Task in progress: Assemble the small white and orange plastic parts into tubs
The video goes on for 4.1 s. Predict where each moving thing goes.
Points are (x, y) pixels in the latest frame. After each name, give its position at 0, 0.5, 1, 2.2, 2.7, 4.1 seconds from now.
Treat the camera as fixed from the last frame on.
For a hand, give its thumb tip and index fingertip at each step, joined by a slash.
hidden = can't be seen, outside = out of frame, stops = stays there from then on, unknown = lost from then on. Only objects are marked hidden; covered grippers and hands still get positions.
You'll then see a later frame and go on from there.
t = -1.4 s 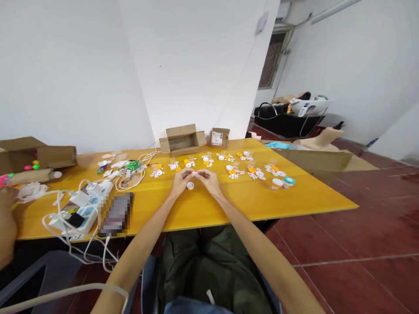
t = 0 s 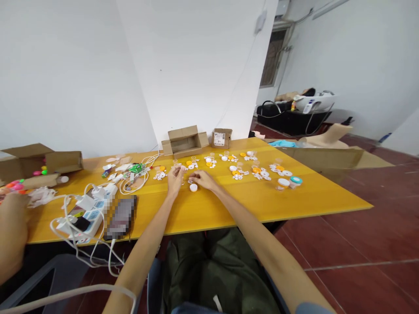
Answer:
small white plastic part: (179, 169) (178, 168) (193, 173) (188, 171) stops
left hand: (184, 166)/(183, 167) (183, 166)/(184, 167) (196, 177)/(194, 176) (189, 172)/(190, 171) (192, 173)/(191, 173) (192, 173)/(191, 171)
right hand: (187, 180)/(188, 180) (190, 178)/(193, 178) (194, 170)/(197, 171) (192, 172)/(195, 173) stops

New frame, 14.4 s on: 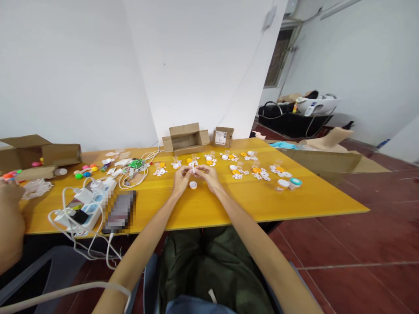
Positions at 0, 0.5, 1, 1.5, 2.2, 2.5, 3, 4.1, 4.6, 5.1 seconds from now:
small white plastic part: (193, 170) (193, 170) (193, 170) (193, 170) (194, 171) (195, 168) (190, 168) (186, 169) (179, 169) (187, 174)
left hand: (193, 170)/(192, 170) (194, 170)/(193, 170) (193, 170)/(192, 170) (193, 170)/(192, 171) (197, 173)/(196, 169) (195, 169)/(197, 169) (192, 167)/(194, 172) (191, 169)/(191, 168) (184, 166)/(185, 166) (191, 173)/(193, 172)
right hand: (193, 171)/(194, 169) (193, 170)/(194, 169) (193, 170)/(194, 169) (193, 171)/(195, 169) (194, 169)/(196, 168) (197, 166)/(195, 169) (191, 171)/(192, 169) (192, 170)/(192, 172) (187, 193)/(188, 183) (188, 186)/(188, 177)

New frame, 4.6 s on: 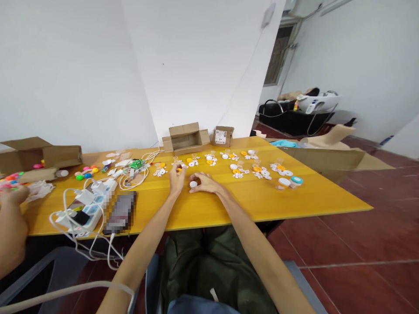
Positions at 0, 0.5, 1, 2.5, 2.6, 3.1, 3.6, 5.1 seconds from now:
small white plastic part: (179, 169) (187, 174) (192, 175) (193, 176) (193, 176) (193, 176) (193, 176) hidden
left hand: (185, 166)/(185, 166) (192, 173)/(194, 172) (192, 176)/(195, 176) (193, 178)/(196, 179) (193, 178)/(197, 178) (193, 177)/(197, 177) (192, 177)/(196, 180) (194, 175)/(198, 176)

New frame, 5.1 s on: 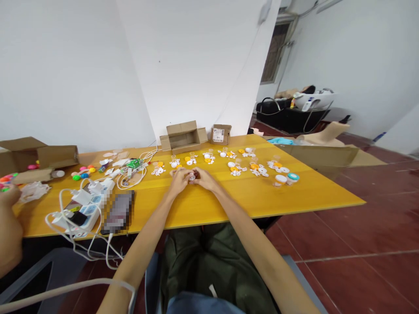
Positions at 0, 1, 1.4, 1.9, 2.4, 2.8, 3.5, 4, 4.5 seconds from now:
right hand: (188, 184)/(189, 176) (188, 183)/(189, 178) (189, 184)/(188, 177) (195, 179)/(190, 173) (197, 176)/(192, 171) (197, 176)/(192, 171) stops

